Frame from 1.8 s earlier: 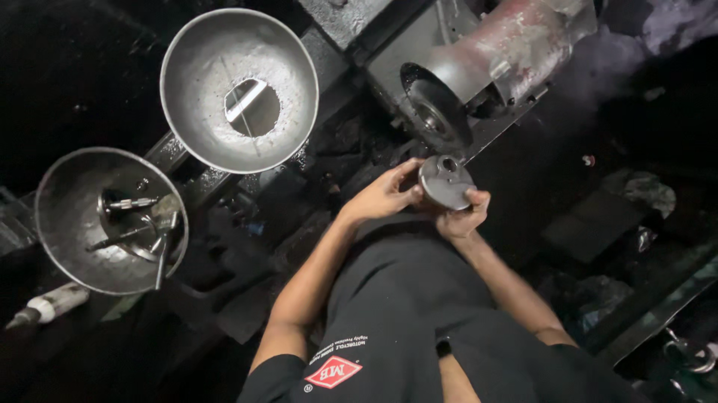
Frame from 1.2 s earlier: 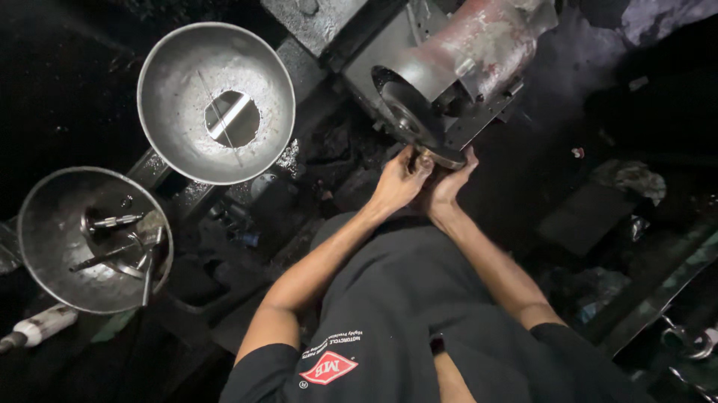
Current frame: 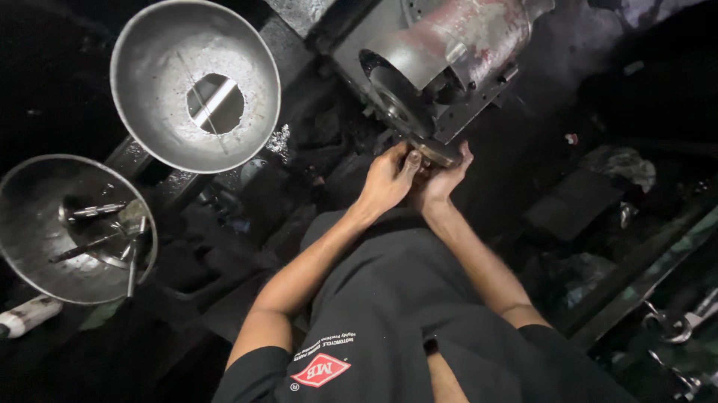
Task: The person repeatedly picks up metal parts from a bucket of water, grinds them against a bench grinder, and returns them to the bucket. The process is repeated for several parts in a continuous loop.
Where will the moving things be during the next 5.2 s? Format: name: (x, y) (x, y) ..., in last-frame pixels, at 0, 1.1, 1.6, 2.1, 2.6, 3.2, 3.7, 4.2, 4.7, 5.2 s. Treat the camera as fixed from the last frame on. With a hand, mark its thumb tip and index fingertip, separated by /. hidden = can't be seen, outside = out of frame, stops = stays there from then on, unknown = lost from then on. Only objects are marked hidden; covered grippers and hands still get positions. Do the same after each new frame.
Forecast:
steel crankshaft half (round disc with shaft): (434, 151) (443, 157) (442, 137) (449, 138) (440, 155) (417, 177) (413, 149) (417, 155) (428, 165) (410, 156)
left hand: (422, 155)/(420, 153) (414, 160)/(422, 156) (414, 147)/(426, 143) (416, 160)/(428, 159) (411, 166)/(421, 168) (404, 186)/(418, 160) (392, 157)/(410, 143) (399, 169)/(404, 147) (406, 180)/(413, 158) (395, 164)/(402, 159)
right hand: (469, 146)/(431, 148) (445, 174)/(449, 140) (439, 149)/(441, 121) (430, 159)/(452, 127) (427, 172)/(447, 139) (463, 149)/(406, 170) (423, 154)/(415, 165) (427, 159)/(423, 153) (434, 175)/(429, 172) (419, 161)/(419, 157)

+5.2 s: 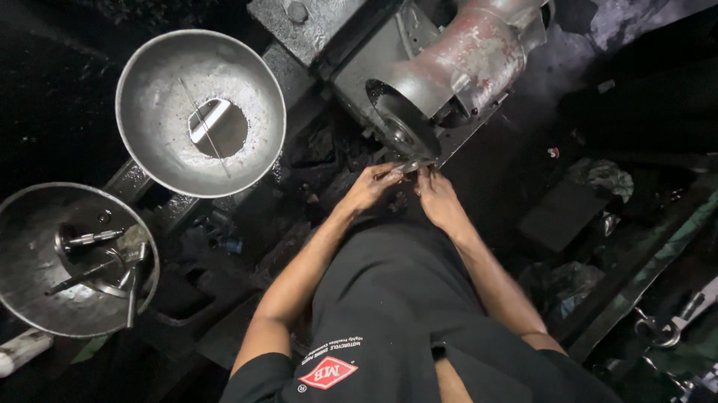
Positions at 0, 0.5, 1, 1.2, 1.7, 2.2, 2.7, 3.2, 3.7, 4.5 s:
steel crankshaft half (round disc with shaft): (413, 167) (418, 167) (429, 156) (430, 155) (408, 158) (408, 166) (406, 167) (419, 167) (403, 168) (400, 171)
left hand: (398, 175)/(404, 169) (409, 169)/(407, 177) (408, 170)/(410, 165) (409, 168)/(410, 166) (394, 171)/(401, 165) (399, 189)/(396, 174) (402, 177)/(389, 174) (405, 185)/(394, 176) (399, 183)/(395, 174) (402, 178)/(389, 180)
right hand: (423, 172)/(422, 168) (429, 167)/(419, 175) (436, 159)/(431, 174) (438, 157)/(430, 171) (422, 159)/(416, 176) (424, 170)/(414, 189) (423, 168)/(415, 185) (432, 167)/(421, 184) (423, 168)/(413, 188) (416, 177)/(414, 190)

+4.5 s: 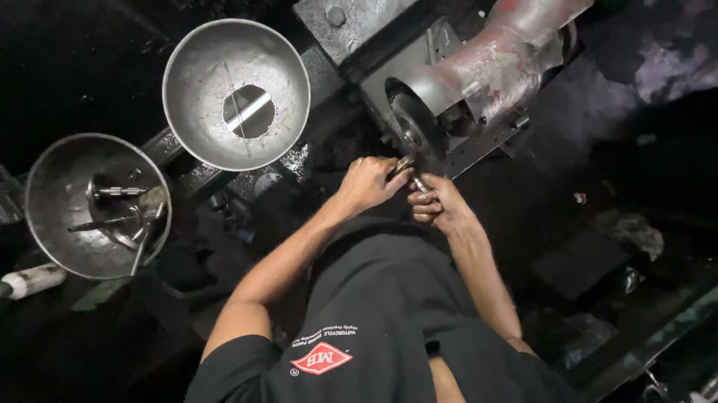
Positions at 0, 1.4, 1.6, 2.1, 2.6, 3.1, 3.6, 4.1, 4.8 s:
steel crankshaft half (round disc with shaft): (406, 168) (380, 186) (380, 183) (380, 185) (378, 189) (390, 192) (394, 182) (392, 184) (394, 172)
left hand: (407, 175)/(394, 175) (376, 206)/(379, 192) (380, 202)/(383, 192) (379, 199)/(379, 189) (376, 196)/(369, 195) (371, 211)/(377, 187) (393, 191)/(394, 182) (397, 182)/(385, 183) (386, 188)/(388, 179)
right hand: (421, 176)/(418, 189) (398, 189)/(389, 208) (399, 184)/(387, 202) (399, 191)/(392, 206) (399, 194)/(390, 208) (402, 197)/(396, 215) (416, 186)/(404, 204) (410, 184)/(406, 203) (411, 174)/(398, 194)

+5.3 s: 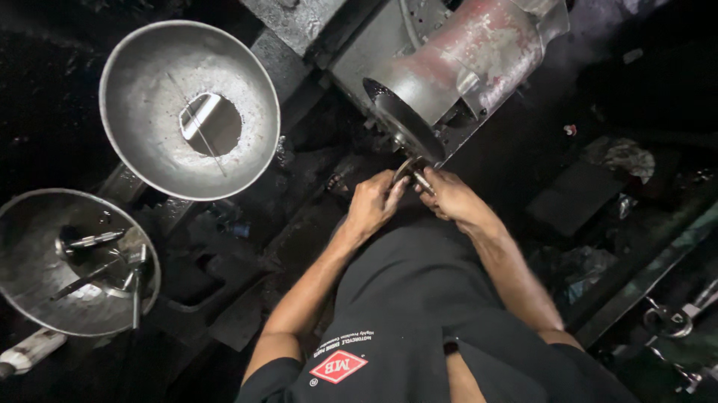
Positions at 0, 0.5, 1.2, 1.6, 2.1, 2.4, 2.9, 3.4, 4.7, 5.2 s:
steel crankshaft half (round disc with shaft): (407, 169) (420, 177) (399, 171) (399, 172) (412, 183) (396, 185) (389, 185) (393, 179) (384, 177) (386, 172)
left hand: (402, 182)/(398, 185) (407, 192)/(404, 183) (394, 183)/(391, 171) (396, 181)/(393, 172) (404, 190)/(396, 178) (390, 202)/(387, 181) (389, 196)/(381, 190) (396, 189)/(380, 189) (383, 192)/(379, 174) (383, 181)/(372, 180)
right hand: (428, 168)/(419, 191) (429, 188)/(427, 197) (422, 169)/(411, 191) (421, 173)/(413, 194) (428, 177)/(421, 191) (417, 186)/(407, 204) (412, 181)/(405, 203) (417, 180)/(410, 202) (410, 172)/(401, 194) (406, 173)/(401, 191)

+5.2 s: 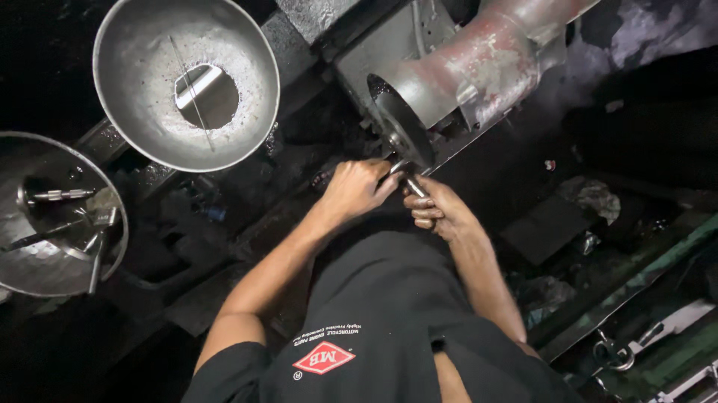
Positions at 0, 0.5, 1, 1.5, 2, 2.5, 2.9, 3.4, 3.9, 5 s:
steel crankshaft half (round disc with shaft): (398, 170) (390, 170) (391, 162) (411, 183) (418, 156) (426, 156) (417, 161) (418, 160) (408, 175) (408, 167)
left hand: (396, 178)/(383, 176) (385, 187)/(386, 170) (392, 173)/(374, 175) (400, 171)/(399, 173) (397, 151)/(425, 146) (404, 154)/(424, 144) (398, 146)/(417, 147) (401, 144)/(418, 148) (400, 182)/(403, 171) (399, 168)/(405, 157)
right hand: (417, 174)/(409, 192) (411, 174)/(399, 191) (411, 173)/(403, 187) (437, 177)/(433, 184) (422, 168)/(426, 152) (426, 167)/(430, 156) (422, 167)/(427, 153) (423, 170)/(428, 154) (416, 187)/(421, 172) (419, 167)/(416, 163)

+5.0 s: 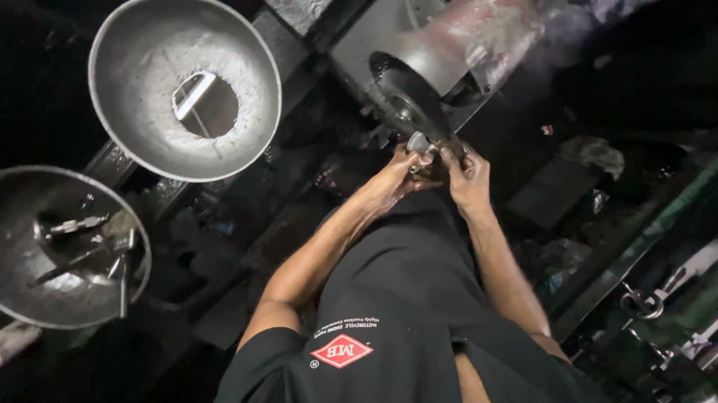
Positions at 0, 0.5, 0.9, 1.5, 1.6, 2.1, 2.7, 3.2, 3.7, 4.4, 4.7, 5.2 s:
steel crankshaft half (round disc with shaft): (432, 151) (437, 146) (436, 131) (423, 132) (424, 132) (426, 134) (421, 141) (422, 130) (422, 140) (432, 125) (434, 129) (441, 140)
left hand: (424, 153)/(428, 142) (427, 154)/(428, 141) (411, 131)/(429, 133) (403, 119)/(426, 124) (405, 120)/(426, 121) (412, 127)/(427, 133) (407, 127)/(422, 132) (411, 121)/(421, 122) (417, 135)/(422, 132) (418, 119)/(432, 122) (421, 114)/(436, 121) (417, 131)/(432, 138)
right hand: (444, 151)/(440, 147) (445, 149)/(447, 136) (439, 135)/(442, 131) (431, 142)/(435, 134) (433, 140)/(435, 125) (436, 145)/(438, 130) (430, 153)/(435, 136) (431, 145)/(432, 121) (433, 148)/(437, 125) (441, 135)/(443, 118) (444, 136)/(445, 113) (443, 152)/(445, 133)

